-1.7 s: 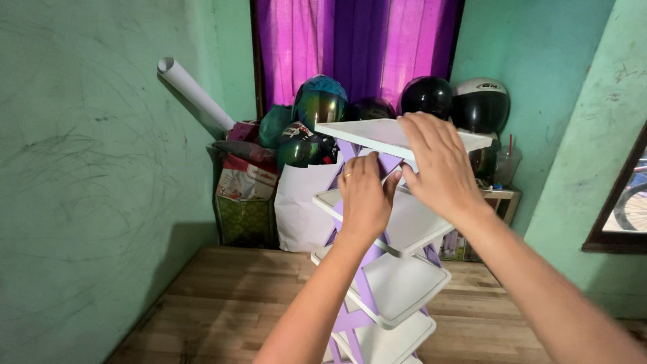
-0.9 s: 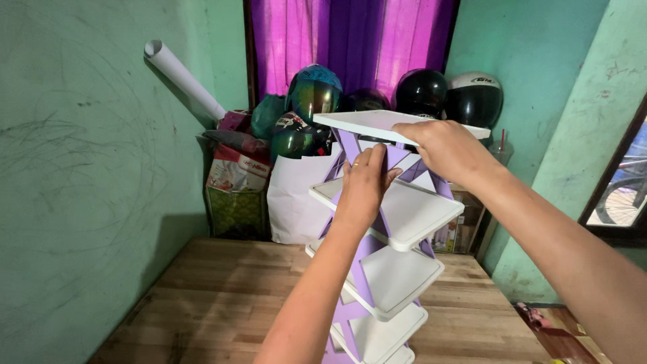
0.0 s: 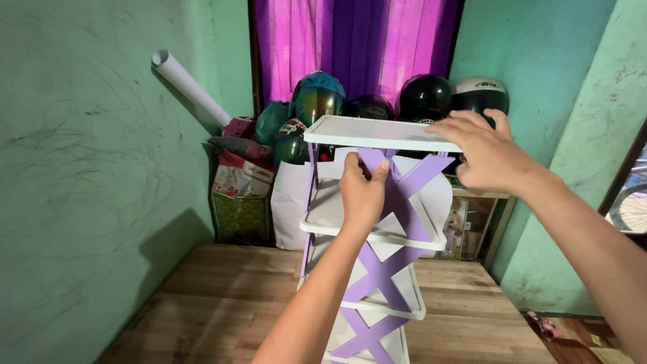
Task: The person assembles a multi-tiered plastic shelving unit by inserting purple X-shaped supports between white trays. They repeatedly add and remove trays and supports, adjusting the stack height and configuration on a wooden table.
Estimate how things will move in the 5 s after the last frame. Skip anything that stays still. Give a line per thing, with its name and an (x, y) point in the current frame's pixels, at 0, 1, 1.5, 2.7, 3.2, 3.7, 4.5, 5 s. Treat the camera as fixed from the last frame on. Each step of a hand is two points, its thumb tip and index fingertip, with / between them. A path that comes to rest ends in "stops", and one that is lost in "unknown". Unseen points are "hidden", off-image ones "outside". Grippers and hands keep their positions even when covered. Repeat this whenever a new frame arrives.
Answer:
white plastic tray: (389, 132) (385, 128) (384, 135) (378, 135) (377, 132) (378, 133) (375, 133) (385, 131)
left hand: (386, 163)/(370, 164) (398, 170)/(351, 141) (350, 167)/(332, 157) (380, 234)/(365, 231) (391, 182)/(373, 166) (395, 173)/(379, 152) (390, 183)/(388, 155) (386, 151)/(380, 124)
right hand: (469, 168)/(431, 129) (414, 137)/(368, 125) (365, 167)/(359, 125) (426, 166)/(434, 127) (419, 159)/(417, 120) (427, 155)/(389, 137) (433, 151)/(397, 138) (413, 157)/(411, 166)

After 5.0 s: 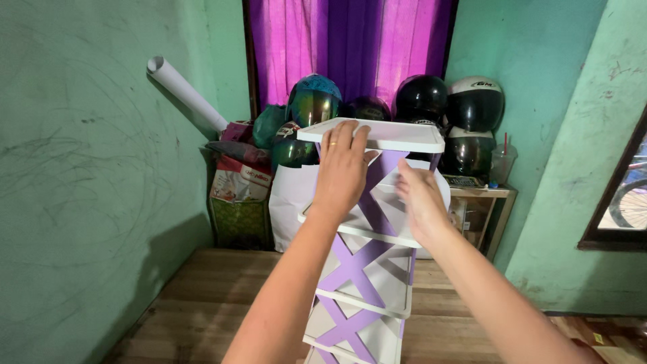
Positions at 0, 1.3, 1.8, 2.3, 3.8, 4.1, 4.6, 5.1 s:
white plastic tray: (372, 133) (385, 133) (381, 135) (389, 133) (384, 130) (381, 132) (376, 132) (381, 132)
left hand: (374, 154)/(366, 127) (396, 155)/(395, 142) (402, 149)/(399, 140) (347, 144)/(339, 125) (344, 155)/(342, 141) (346, 152)/(341, 142) stops
right hand: (402, 158)/(402, 167) (433, 140)/(414, 139) (436, 136)/(414, 144) (404, 171)/(416, 166) (355, 156)/(381, 154) (351, 151)/(384, 154) (349, 145)/(377, 151) (369, 156)/(383, 154)

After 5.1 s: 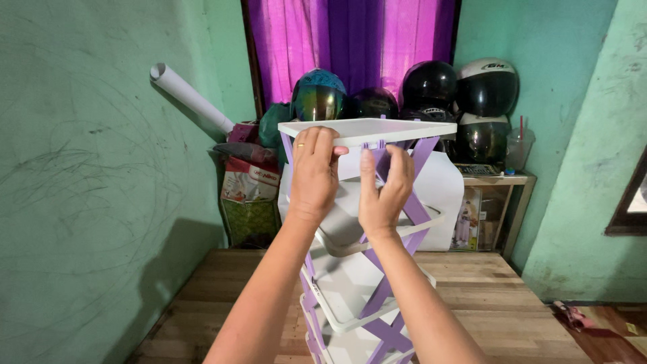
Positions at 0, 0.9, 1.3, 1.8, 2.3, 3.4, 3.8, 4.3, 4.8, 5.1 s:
white plastic tray: (368, 129) (378, 130) (370, 130) (369, 131) (367, 131) (362, 144) (362, 144) (362, 144) (384, 142) (382, 143)
purple X-shaped support: (302, 178) (302, 178) (302, 178) (302, 178) (302, 178) (310, 176) (355, 187) (366, 196) (367, 200) (366, 202)
left hand: (341, 147)/(337, 137) (411, 141)/(405, 128) (413, 142)/(407, 132) (412, 138)/(406, 134) (411, 137)/(405, 128) (322, 180)/(307, 158) (370, 195)/(346, 167) (357, 186)/(344, 154) (374, 153)/(366, 135) (375, 151)/(362, 147)
right hand: (365, 152)/(382, 149) (449, 131)/(423, 134) (440, 134)/(428, 144) (438, 121)/(413, 123) (434, 138)/(410, 134) (405, 201)/(434, 154) (431, 178)/(440, 159) (427, 171)/(438, 164) (397, 140)/(385, 142) (394, 137)/(388, 147)

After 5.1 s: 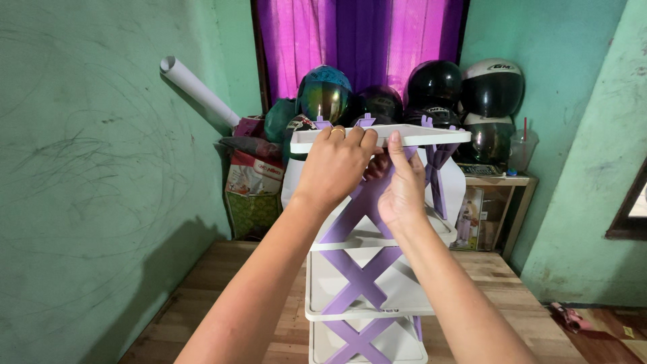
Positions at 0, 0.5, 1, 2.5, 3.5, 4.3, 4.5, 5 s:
white plastic tray: (380, 136) (375, 140) (375, 143) (373, 145) (371, 106) (288, 136) (253, 152) (196, 247)
purple X-shaped support: (366, 197) (362, 198) (366, 197) (409, 183) (411, 183) (394, 203) stops
left hand: (376, 148)/(364, 143) (369, 145)/(362, 139) (369, 150)/(371, 135) (349, 160)/(356, 140) (340, 128)/(340, 112) (280, 179)/(281, 162) (260, 208)/(262, 190) (117, 292)/(111, 297)
right hand: (395, 134)/(389, 144) (391, 130)/(388, 151) (386, 161)/(401, 150) (393, 133)/(383, 149) (353, 146)/(384, 155) (328, 196)/(318, 174) (283, 188)/(288, 168) (229, 269)/(230, 250)

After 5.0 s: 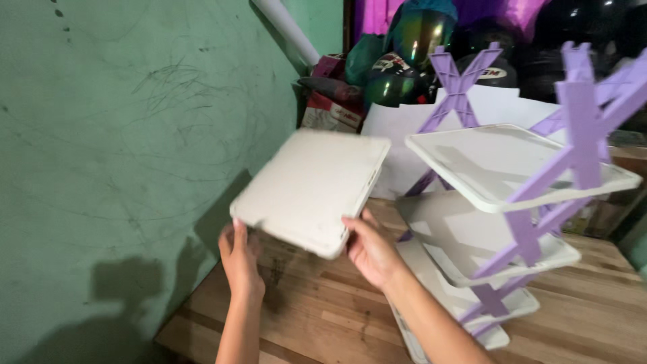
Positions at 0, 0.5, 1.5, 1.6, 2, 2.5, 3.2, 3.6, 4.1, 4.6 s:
white and purple tiered shelving unit: (490, 233) (490, 233) (490, 233) (490, 233) (490, 233) (490, 233) (484, 260) (488, 265) (489, 269) (513, 279)
white plastic tray: (311, 189) (314, 263) (338, 285) (338, 294) (343, 320) stops
left hand: (238, 219)/(229, 223) (275, 286)/(271, 287) (300, 321)/(294, 325) (298, 317)/(289, 319) (350, 302)/(343, 287) (431, 284)/(440, 292) (442, 293)/(453, 306) (439, 298)/(450, 311) (436, 301)/(436, 309) (525, 231)/(508, 212)
right hand: (344, 217)/(341, 197) (352, 292)/(351, 285) (371, 326)/(375, 317) (377, 329)/(378, 314) (408, 327)/(405, 309) (479, 322)/(488, 304) (476, 322)/(487, 300) (477, 329)/(490, 307) (537, 320)/(550, 307) (531, 258)/(553, 244)

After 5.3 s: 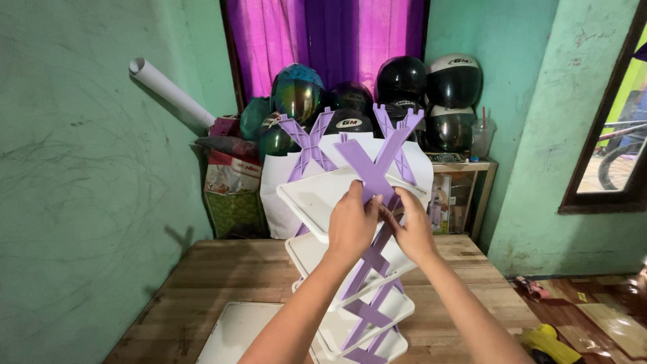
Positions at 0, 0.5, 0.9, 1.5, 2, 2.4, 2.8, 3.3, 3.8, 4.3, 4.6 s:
white and purple tiered shelving unit: (356, 258) (368, 257) (370, 259) (372, 263) (373, 267) (371, 270) (376, 274) (374, 267) (363, 265) (359, 269) (359, 271)
purple X-shaped support: (373, 178) (357, 180) (355, 177) (356, 180) (310, 165) (334, 166) (351, 172) (360, 174) (356, 171) (358, 174) (438, 47)
left hand: (380, 196)/(364, 190) (369, 192)/(350, 196) (391, 206)/(386, 186) (400, 220)/(392, 218) (378, 161)/(383, 157) (402, 172)/(394, 179) (404, 200)/(407, 194) (327, 215)/(325, 213) (330, 238)/(326, 229) (333, 246)/(322, 238) (325, 247)/(315, 245)
right hand: (385, 212)/(394, 188) (378, 219)/(389, 202) (397, 229)/(403, 207) (388, 227)/(401, 220) (413, 196)/(416, 191) (393, 211)/(394, 204) (361, 235)/(375, 214) (347, 225)/(353, 222) (330, 234)/(322, 216) (330, 244)/(337, 239) (374, 126)/(369, 131)

